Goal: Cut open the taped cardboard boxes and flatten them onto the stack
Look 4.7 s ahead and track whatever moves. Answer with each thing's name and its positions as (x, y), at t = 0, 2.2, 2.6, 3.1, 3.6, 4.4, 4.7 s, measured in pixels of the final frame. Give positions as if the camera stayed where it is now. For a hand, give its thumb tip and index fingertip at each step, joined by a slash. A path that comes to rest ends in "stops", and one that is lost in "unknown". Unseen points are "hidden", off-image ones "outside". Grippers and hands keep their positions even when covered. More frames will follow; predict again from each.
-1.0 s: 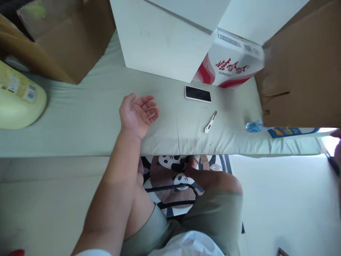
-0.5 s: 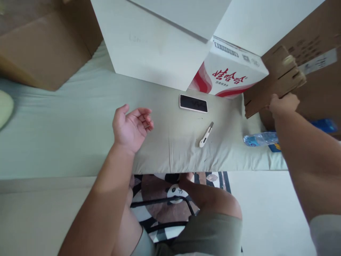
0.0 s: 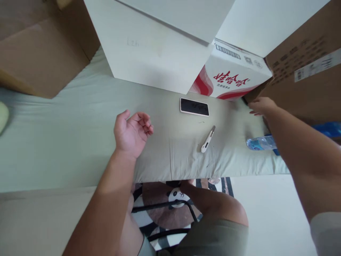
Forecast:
small brown taped cardboard box: (43, 50) (158, 142) (164, 147) stops
left hand: (126, 104)/(144, 118) (109, 121)/(119, 124) (140, 130)/(144, 117) (136, 130)/(140, 114) (145, 129)/(140, 116) (140, 129)/(152, 124) (139, 129)/(153, 124)
right hand: (247, 103)/(251, 101) (197, 154)/(216, 130) (206, 167)/(194, 157) (209, 164)/(198, 154) (195, 163)/(191, 162) stops

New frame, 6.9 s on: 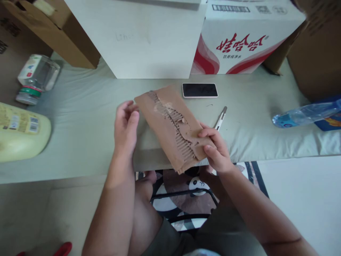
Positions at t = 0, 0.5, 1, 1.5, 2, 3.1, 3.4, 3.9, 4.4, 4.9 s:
small brown taped cardboard box: (173, 129) (170, 139) (180, 141) (194, 145) (193, 145) (190, 145) stops
white utility knife: (220, 119) (220, 121) (248, 106) (236, 124) (226, 141) (214, 145) (212, 145) (207, 145) (212, 147) (216, 142)
left hand: (140, 112)/(137, 106) (142, 119)/(133, 105) (152, 117)/(146, 109) (168, 122)/(163, 114) (168, 121)/(163, 113) (169, 122)/(163, 113) (169, 122)/(163, 113) (169, 124)/(163, 112) stops
right hand: (201, 147)/(195, 139) (210, 128)/(214, 124) (252, 132)/(244, 123) unknown

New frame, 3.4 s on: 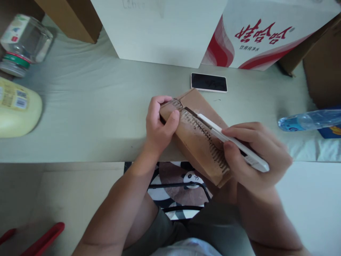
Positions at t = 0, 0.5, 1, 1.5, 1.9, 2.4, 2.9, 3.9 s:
white utility knife: (228, 140) (222, 140) (227, 142) (231, 137) (225, 137) (227, 139) (232, 142) (234, 147)
right hand: (223, 142)/(218, 137) (218, 141)/(213, 137) (226, 143)/(221, 141) (229, 140)/(222, 139) (223, 141)/(217, 140) (226, 144)/(219, 143) (228, 145)/(225, 146) (231, 149)/(229, 154)

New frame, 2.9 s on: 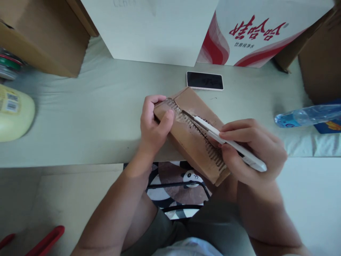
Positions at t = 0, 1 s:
right hand: (223, 144)/(219, 144) (225, 148)/(223, 153)

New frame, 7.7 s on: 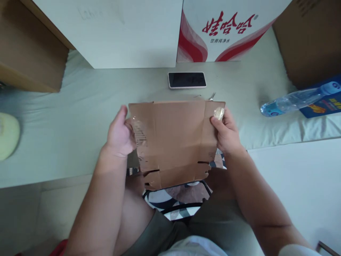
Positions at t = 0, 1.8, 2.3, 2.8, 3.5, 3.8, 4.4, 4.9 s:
small brown taped cardboard box: (176, 142) hidden hidden (269, 42) stops
small brown taped cardboard box: (32, 48) (32, 48) (32, 48) (32, 48) (20, 54) (15, 57) (141, 132) (141, 125)
left hand: (132, 104)/(144, 114) (106, 101)/(115, 98) (109, 94)/(120, 101) (103, 98)/(113, 103) (31, 106)/(61, 121) outside/(18, 135) (21, 112)/(29, 94) (59, 104)/(81, 92)

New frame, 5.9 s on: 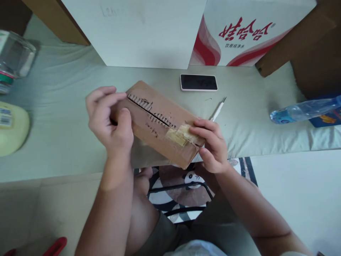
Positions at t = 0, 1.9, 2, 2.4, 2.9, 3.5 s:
small brown taped cardboard box: (159, 124) (171, 133) (170, 135) (173, 135) (171, 136) (188, 140)
white utility knife: (217, 111) (217, 111) (217, 111) (217, 111) (217, 113) (268, 123)
right hand: (198, 150)/(188, 131) (203, 147)/(190, 137) (204, 148)/(189, 139) (214, 136)/(198, 124) (207, 124)/(210, 123) (255, 152)/(263, 139)

